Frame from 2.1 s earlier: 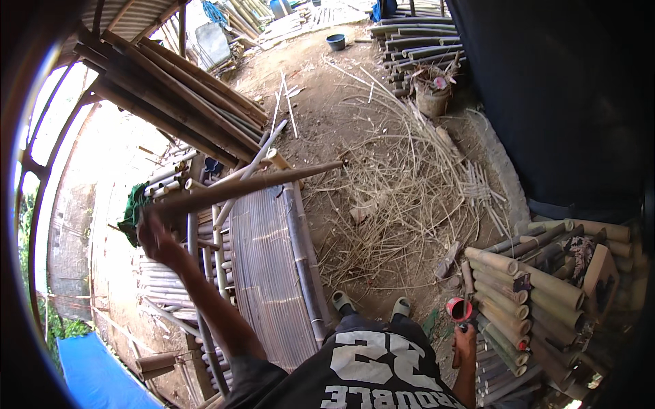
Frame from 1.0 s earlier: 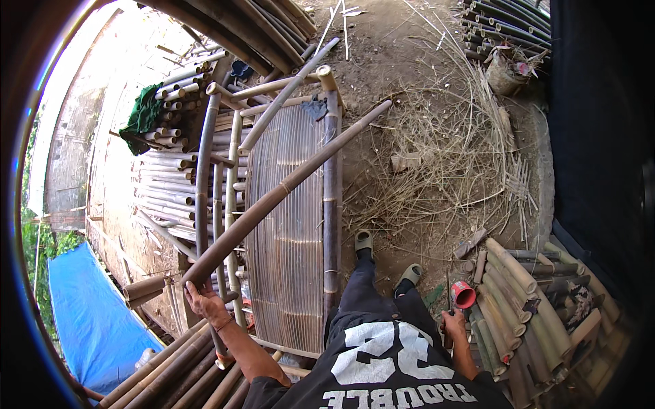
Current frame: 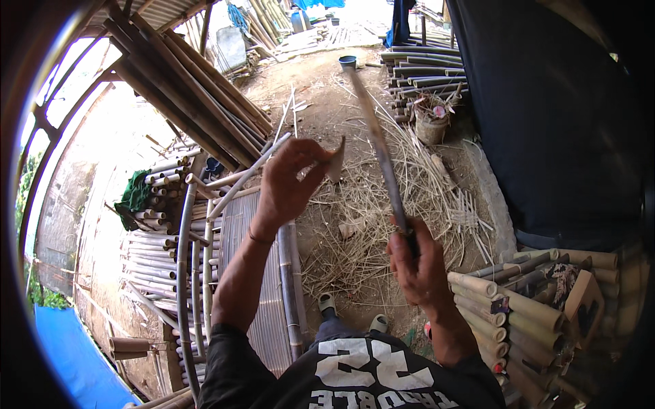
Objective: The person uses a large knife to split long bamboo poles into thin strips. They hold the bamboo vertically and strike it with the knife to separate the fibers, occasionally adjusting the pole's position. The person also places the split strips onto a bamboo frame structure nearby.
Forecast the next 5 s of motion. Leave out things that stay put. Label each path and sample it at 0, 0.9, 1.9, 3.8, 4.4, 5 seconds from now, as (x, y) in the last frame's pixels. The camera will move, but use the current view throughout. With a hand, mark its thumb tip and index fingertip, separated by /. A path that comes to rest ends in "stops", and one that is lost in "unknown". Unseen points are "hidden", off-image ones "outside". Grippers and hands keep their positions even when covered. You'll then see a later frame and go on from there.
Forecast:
large knife with wooden handle: (387, 172) (333, 182) (342, 146) (376, 179) (368, 234) (359, 224)
long brown bamboo pole section: (336, 164) (339, 180) (323, 136) (368, 112) (364, 110) (350, 150)
thin split bamboo strip: hidden hidden hidden hidden (354, 103) (357, 142)
left hand: (325, 167)/(324, 150) (330, 196)/(331, 185) (346, 79)/(331, 83) (378, 85)/(380, 89) (350, 136)/(356, 133) (352, 161)/(352, 161)
right hand: (392, 237)/(394, 228) (359, 243)/(366, 228) (342, 165)/(352, 171) (369, 181)/(380, 188) (365, 238)/(373, 241) (355, 233)/(361, 239)

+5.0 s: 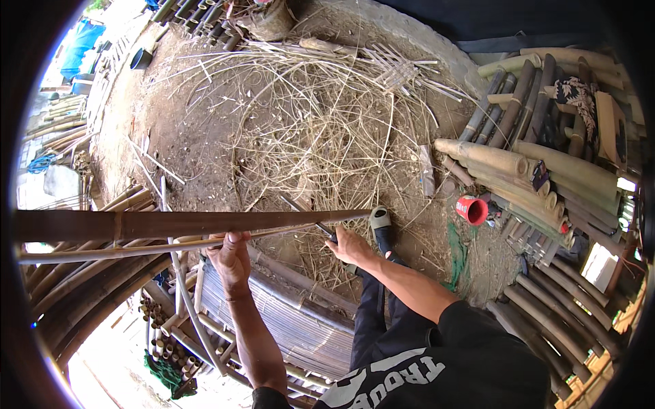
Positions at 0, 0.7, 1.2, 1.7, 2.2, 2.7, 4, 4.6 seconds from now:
large knife with wooden handle: (319, 226) (353, 227) (332, 228) (451, 169) (169, 302) (195, 180) (290, 321) outside
long brown bamboo pole section: (210, 222) (244, 231) (227, 298) (164, 396) (186, 310) (234, 219) hidden hidden
thin split bamboo strip: (200, 244) (260, 239) (234, 327) (154, 354) (93, 366) (279, 403) (313, 388) (313, 388)
left hand: (231, 233)/(230, 226) (244, 245)/(232, 232) (133, 359)/(119, 349) outside outside (300, 404)/(296, 406) unknown
right hand: (326, 242)/(339, 238) (364, 244)/(370, 242) (360, 254)/(368, 245) (439, 205)/(443, 202) (174, 312)/(177, 306) (195, 202)/(202, 207) (298, 351)/(290, 327) outside

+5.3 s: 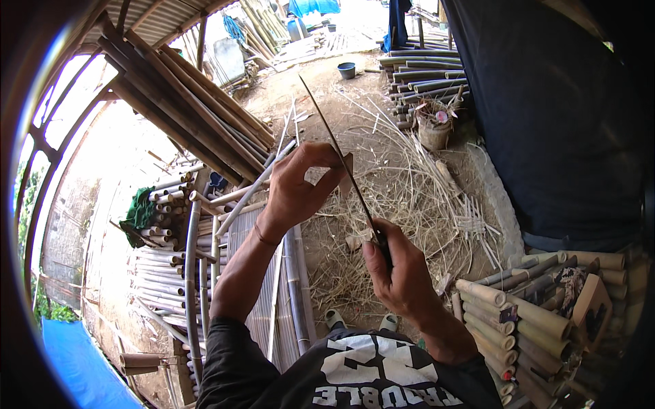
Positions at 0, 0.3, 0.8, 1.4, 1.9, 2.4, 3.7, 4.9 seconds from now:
large knife with wooden handle: (354, 184) (356, 181) (375, 159) (406, 171) (384, 154) (353, 146) (370, 151) (349, 238)
long brown bamboo pole section: (346, 172) (348, 171) (359, 159) (382, 194) (362, 136) (322, 136) (347, 115) (324, 160)
left hand: (339, 171)/(336, 152) (344, 169)/(338, 150) (345, 128)/(315, 88) (427, 98)/(419, 63) (355, 102)/(352, 96) (355, 85)/(351, 80) (360, 48)/(360, 50) (331, 169)/(330, 167)
right hand: (367, 247)/(372, 226) (368, 247)/(375, 225) (388, 215)/(393, 213) (402, 188)/(408, 196) (375, 173)/(383, 182) (343, 161)/(360, 171) (362, 166)/(378, 175) (342, 243)/(348, 253)

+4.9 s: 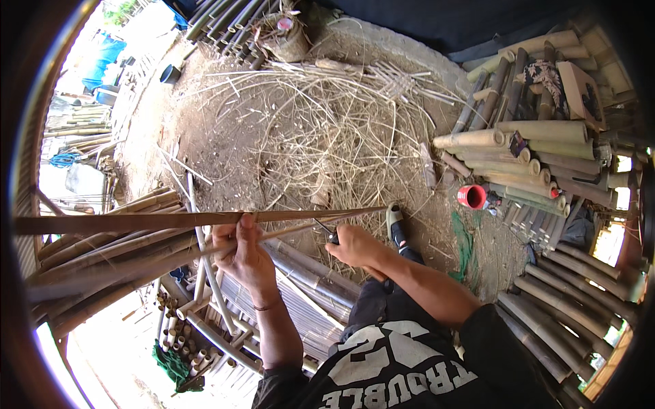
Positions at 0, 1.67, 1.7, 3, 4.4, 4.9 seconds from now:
large knife with wooden handle: (329, 232) (351, 207) (351, 206) (428, 158) (268, 237) (264, 228)
long brown bamboo pole section: (220, 218) (276, 185) (277, 185) (249, 277) (336, 300) (351, 296)
thin split bamboo strip: (200, 254) (233, 267) (228, 267) hidden (325, 353) (325, 353)
left hand: (239, 216)/(236, 217) (282, 183)/(284, 192) (279, 184)/(281, 193) (124, 398)/(110, 389) (351, 388)/(347, 385) outside
right hand: (329, 246)/(343, 246) (369, 214)/(372, 208) (369, 213)/(372, 207) (423, 162)/(428, 168) (245, 232)/(252, 238) (245, 226)/(253, 229)

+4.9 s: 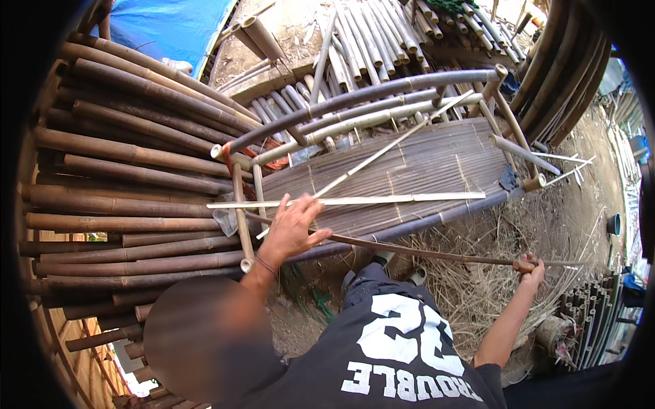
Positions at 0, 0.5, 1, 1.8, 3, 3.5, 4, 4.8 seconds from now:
large knife with wooden handle: (526, 266) (500, 286) (472, 298) (549, 253) (500, 237) (483, 250) (477, 236) (495, 241)
long brown bamboo pole section: (420, 253) (392, 233) (524, 127) (601, 156) (544, 183) (537, 215) (534, 211) (558, 236)
left hand: (327, 230)/(315, 210) (275, 174)/(234, 166) (517, 47)/(518, 61) (623, 131)/(615, 120) (550, 205)/(549, 200) (548, 198)/(542, 198) (555, 188)/(550, 175) (586, 217)/(581, 210)
right hand: (540, 258)/(533, 258) (510, 283)/(504, 281) (480, 290)/(469, 290) (521, 294)/(539, 275) (487, 263)/(490, 268) (477, 262)/(474, 266) (470, 255)/(470, 259) (488, 255)/(484, 260)

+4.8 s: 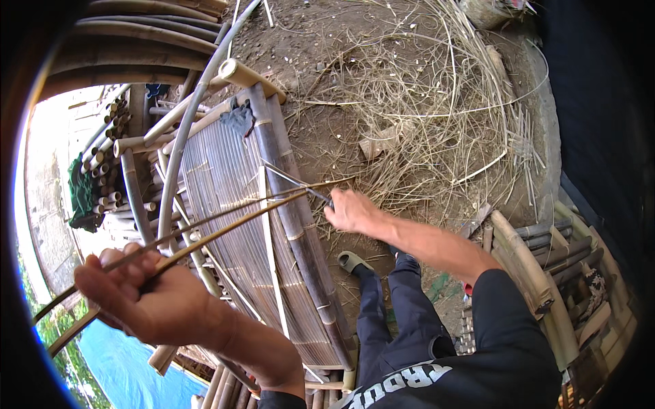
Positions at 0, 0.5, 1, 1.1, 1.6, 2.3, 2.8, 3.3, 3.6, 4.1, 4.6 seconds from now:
large knife with wooden handle: (309, 189) (319, 178) (330, 190) (333, 192) (339, 163) (367, 175) (436, 203) (494, 241) (488, 256) (470, 289) (336, 384)
long brown bamboo pole section: (194, 237) (230, 220) (235, 253) (246, 253) (239, 168) (259, 227) (288, 319) (212, 312) hidden hidden hidden
left hand: (80, 281)/(90, 259) (87, 305)/(87, 287) (97, 330)/(98, 308) (109, 340)/(116, 321) (58, 190)/(76, 224) (61, 318)/(55, 310) unknown
right hand: (331, 206)/(341, 207) (332, 195)/(342, 198) (345, 215)/(353, 210) (351, 212)/(359, 210) (359, 178)/(365, 178) (386, 193)/(388, 193) (445, 233)/(451, 233) (488, 256)/(493, 257) (482, 273)/(485, 280) (465, 316)/(473, 309) outside/(323, 363)

